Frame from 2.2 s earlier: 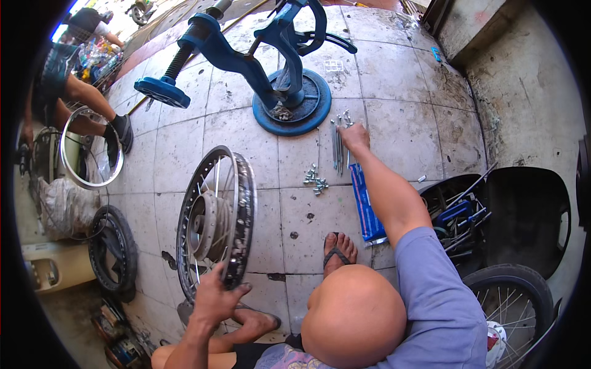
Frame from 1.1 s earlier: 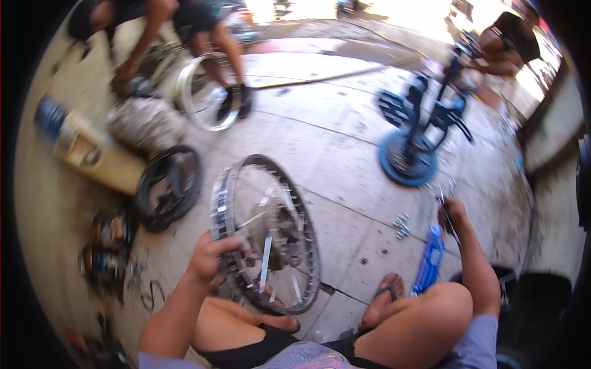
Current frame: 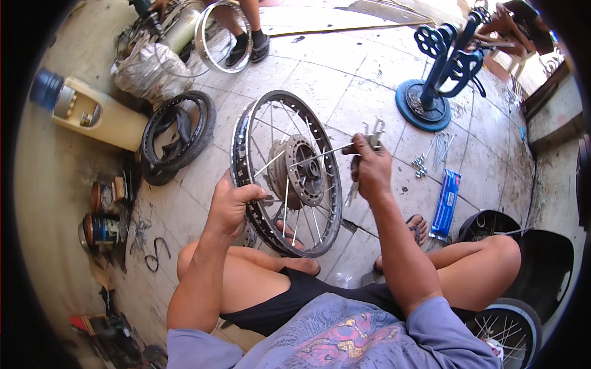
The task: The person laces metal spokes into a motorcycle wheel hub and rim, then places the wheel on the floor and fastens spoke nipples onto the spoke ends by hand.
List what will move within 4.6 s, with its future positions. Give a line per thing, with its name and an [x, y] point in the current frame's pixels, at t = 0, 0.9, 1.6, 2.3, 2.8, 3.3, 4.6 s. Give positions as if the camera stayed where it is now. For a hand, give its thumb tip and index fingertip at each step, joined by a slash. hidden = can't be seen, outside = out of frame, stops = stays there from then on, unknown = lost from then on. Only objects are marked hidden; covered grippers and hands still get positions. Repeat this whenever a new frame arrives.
black spoked motorcycle wheel rim with hub: [290, 173] [298, 171] [297, 168] [300, 176] [302, 166] [297, 154] [301, 166]
bunch of metal spokes: [364, 161] [330, 158] [349, 149] [324, 152] [311, 163] [352, 153] [326, 146]
left hand: [262, 189]/[255, 174] [303, 193]/[290, 153] [278, 166]/[270, 157] [268, 172]/[262, 152] [283, 154]/[275, 144] [301, 182]/[287, 169] [281, 190]/[261, 157]
right hand: [359, 134]/[355, 142] [316, 161]/[322, 162] [329, 142]/[332, 149] [311, 150]/[310, 153] [302, 180]/[316, 181] [341, 136]/[337, 149] [315, 142]/[316, 148]

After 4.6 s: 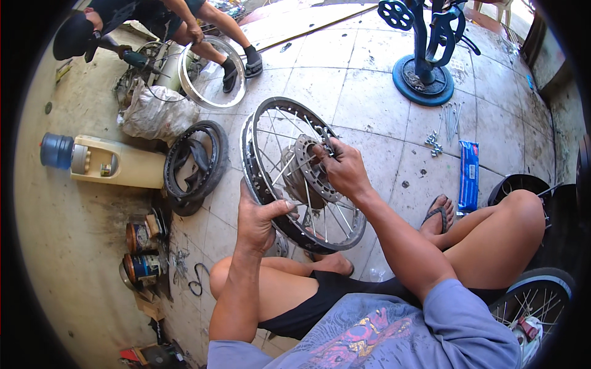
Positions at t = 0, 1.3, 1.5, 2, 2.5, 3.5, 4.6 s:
bunch of metal spokes: [328, 149] [324, 151] [317, 158] [329, 154] [334, 150] [329, 167] [358, 132]
left hand: [290, 201]/[267, 174] [264, 182]/[263, 173] [269, 189]/[261, 172] [278, 171]/[264, 160] [275, 186]/[268, 181] [310, 184]/[288, 160] [271, 172]/[269, 166]
right hand: [316, 148]/[319, 152] [313, 152]/[319, 156] [308, 161]/[313, 162] [313, 155]/[328, 152] [324, 139]/[323, 154] [315, 182]/[335, 178] [350, 121]/[344, 133]

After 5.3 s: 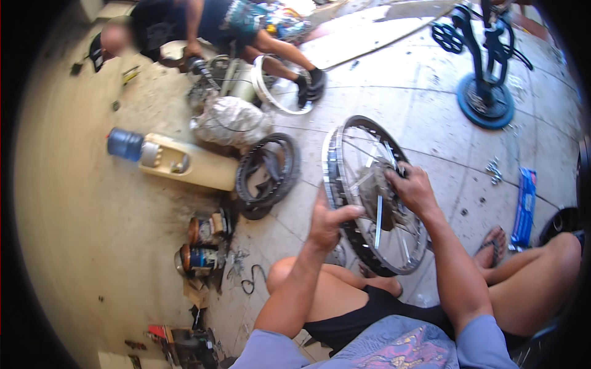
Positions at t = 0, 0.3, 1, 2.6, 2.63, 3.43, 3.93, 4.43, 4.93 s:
black spoked motorcycle wheel rim with hub: [376, 195] [370, 180] [368, 192] [361, 194] [362, 194] [366, 172] [370, 195] stops
bunch of metal spokes: [399, 171] [403, 163] [414, 154] [375, 174] [375, 174] [403, 157] [405, 156] [386, 159] [375, 176]
left hand: [358, 205]/[347, 183] [355, 182]/[342, 172] [344, 190]/[336, 189] [332, 195]/[328, 194] [333, 195]/[329, 194] [377, 202]/[351, 183] [358, 190]/[340, 180] [330, 183]/[325, 178] [330, 181]/[323, 175]
right hand: [386, 171]/[394, 173] [395, 162]/[401, 168] [405, 144]/[404, 155] [367, 175]/[373, 174] [367, 176]/[373, 174] [401, 146]/[399, 157] [408, 141]/[405, 151] [386, 154]/[383, 163] [371, 179]/[377, 176]

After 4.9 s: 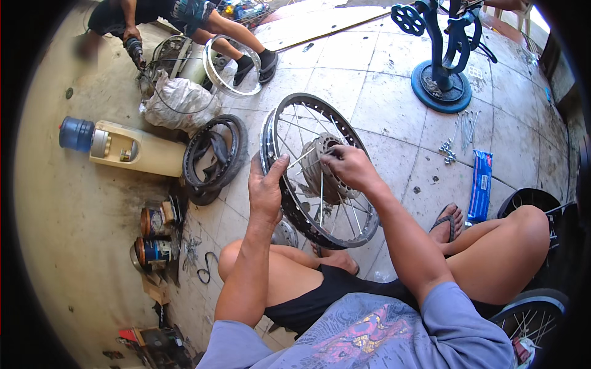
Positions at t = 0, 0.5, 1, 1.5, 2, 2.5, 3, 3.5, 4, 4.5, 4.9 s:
black spoked motorcycle wheel rim with hub: [320, 170] [320, 167] [318, 168] [325, 166] [345, 155] [341, 158] [339, 155] [341, 157] [340, 161] [345, 156] [339, 155]
left hand: [283, 156]/[275, 150] [284, 147]/[279, 144] [278, 149]/[273, 146] [270, 141]/[290, 137] [325, 164]/[334, 173] [333, 170]/[337, 176] [344, 181]/[350, 191] [352, 187]/[356, 193] [370, 214]/[372, 219] [358, 211]/[361, 213] [353, 207]/[356, 213]
right hand: [324, 156]/[331, 153] [345, 141]/[333, 135] [328, 164]/[327, 144] [305, 171]/[309, 119] [358, 138]/[348, 88] [364, 145]/[348, 95] [367, 144]/[349, 93] [369, 147]/[353, 96] [354, 147]/[345, 95] [361, 149]/[349, 100] [360, 149]/[347, 98]

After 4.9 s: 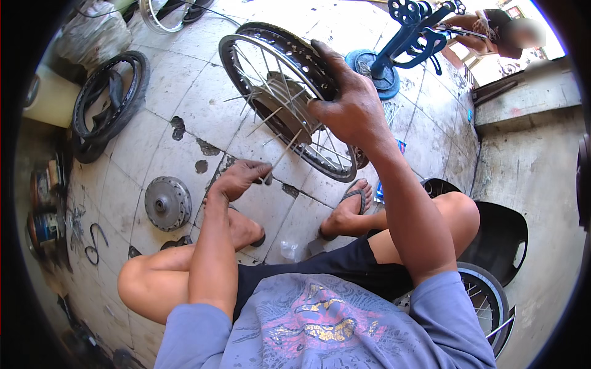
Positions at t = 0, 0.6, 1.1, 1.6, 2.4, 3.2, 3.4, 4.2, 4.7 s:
black spoked motorcycle wheel rim with hub: [290, 102] [288, 103] [283, 105] [286, 104] [272, 98] [282, 98] [285, 101] [300, 108] [268, 138]
left hand: [269, 169]/[270, 176] [254, 132]/[257, 144] [238, 164]/[240, 164] [275, 180]/[268, 182] [289, 198]/[302, 188] [321, 193]/[317, 172] [263, 123]/[269, 127] [261, 104]/[262, 131] [243, 131]/[234, 153]
right hand: [318, 102]/[322, 45] [318, 101]/[322, 44] [318, 99]/[321, 44] [321, 100]/[325, 44] [316, 96]/[318, 42] [315, 98]/[325, 48] [320, 105]/[336, 68] [360, 97]/[364, 89] [328, 137]/[333, 137]

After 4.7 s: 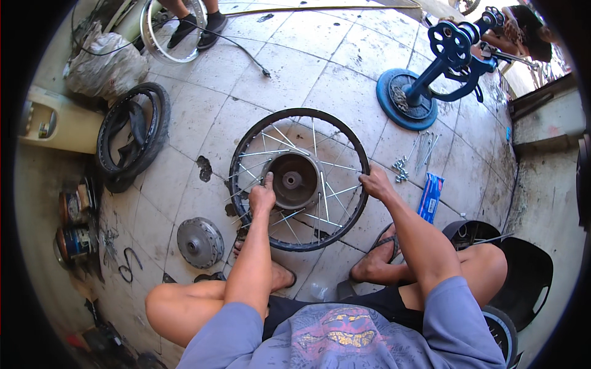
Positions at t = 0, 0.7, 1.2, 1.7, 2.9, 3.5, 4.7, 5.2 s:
left hand: [271, 173]/[265, 193] [305, 166]/[283, 153] [305, 161]/[281, 158] [286, 160]/[269, 160] [293, 162]/[273, 160] [305, 165]/[285, 159] [305, 159]/[292, 138] [290, 156]/[269, 150]
right hand: [361, 177]/[366, 175] [327, 181]/[332, 168] [332, 165]/[337, 165] [327, 181]/[330, 170] [326, 197]/[330, 187] [339, 184]/[339, 186] [335, 184]/[341, 180] [330, 192]/[336, 185]

